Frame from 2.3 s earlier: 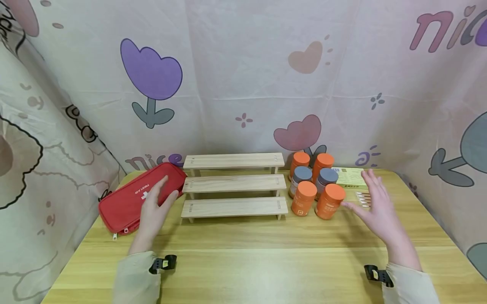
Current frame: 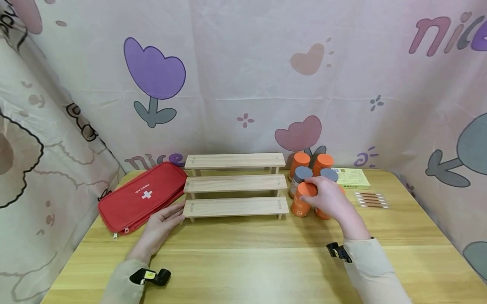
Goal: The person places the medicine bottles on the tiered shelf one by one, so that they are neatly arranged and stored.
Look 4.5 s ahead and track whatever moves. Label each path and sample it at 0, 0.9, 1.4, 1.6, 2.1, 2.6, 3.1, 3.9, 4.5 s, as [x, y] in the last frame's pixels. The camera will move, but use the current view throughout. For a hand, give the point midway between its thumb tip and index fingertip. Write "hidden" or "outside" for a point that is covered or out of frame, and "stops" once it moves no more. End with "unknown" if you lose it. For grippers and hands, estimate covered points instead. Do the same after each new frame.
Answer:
orange medicine bottle: [303, 200] [278, 174] [236, 158] [222, 151] [206, 147] [202, 149] stops
right hand: [300, 191] [273, 161] [229, 142] [214, 137] [195, 131] [189, 135] [225, 148] [294, 173] [316, 184]

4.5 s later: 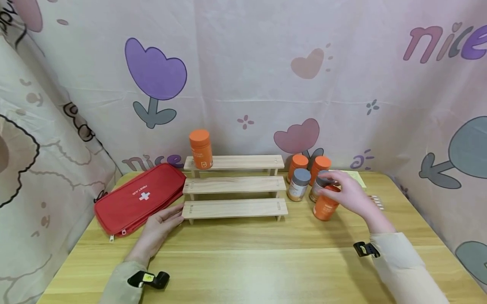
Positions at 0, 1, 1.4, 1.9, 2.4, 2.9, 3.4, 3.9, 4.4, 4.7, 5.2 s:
orange medicine bottle: [326, 203] [328, 202] [328, 203] [323, 194] [289, 177] [255, 157] [240, 149] stops
right hand: [316, 186] [326, 195] [327, 195] [321, 185] [288, 165] [251, 144] [235, 136] [233, 135] [250, 148] [263, 163] [285, 175]

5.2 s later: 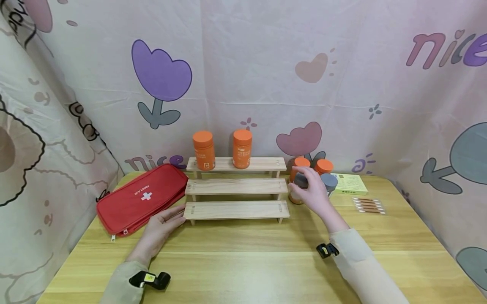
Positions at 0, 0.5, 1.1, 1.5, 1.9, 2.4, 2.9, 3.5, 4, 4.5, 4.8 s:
gray-capped medicine bottle: [298, 187] [300, 187] [299, 187] [300, 188] [302, 181] [295, 160] [278, 152] [274, 148] stops
right hand: [287, 177] [294, 178] [297, 176] [297, 178] [300, 170] [294, 146] [275, 137] [269, 135] [278, 141] [284, 162] [293, 170]

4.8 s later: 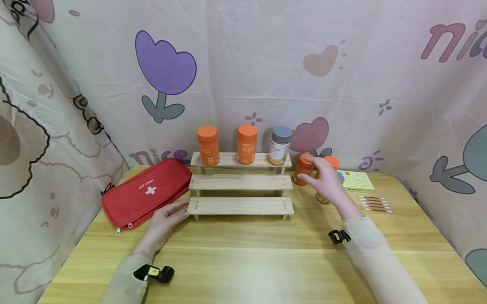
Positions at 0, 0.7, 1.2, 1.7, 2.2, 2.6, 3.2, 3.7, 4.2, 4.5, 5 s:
gray-capped medicine bottle: [326, 192] [328, 187] [329, 187] [328, 187] [323, 194] [322, 204] [295, 200] [244, 187] [219, 170] [213, 170] [207, 171]
right hand: [298, 167] [324, 177] [326, 177] [326, 177] [320, 183] [318, 192] [292, 190] [235, 178] [209, 163] [202, 162] [194, 163]

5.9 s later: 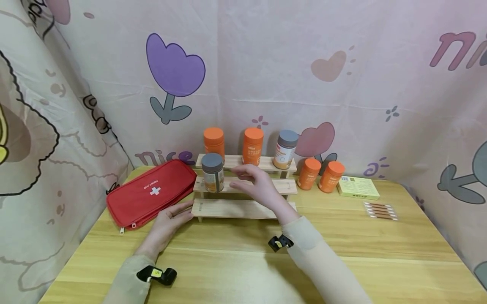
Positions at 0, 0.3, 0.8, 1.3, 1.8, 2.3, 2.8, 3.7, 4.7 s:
orange medicine bottle: [309, 174] [309, 174] [309, 174] [309, 174] [309, 174] [310, 174] [310, 178] [314, 182] [267, 174]
right hand: [226, 177] [250, 186] [287, 178] [314, 167] [315, 167] [308, 161] [305, 166] [310, 167] [260, 162]

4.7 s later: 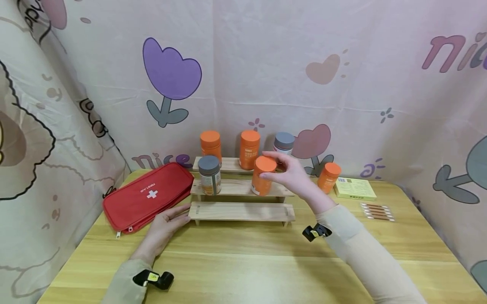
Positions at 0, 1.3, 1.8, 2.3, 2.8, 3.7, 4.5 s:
orange medicine bottle: [263, 176] [249, 175] stops
right hand: [257, 164] [243, 165] [257, 170] [276, 178] [301, 176] [323, 166] [322, 172]

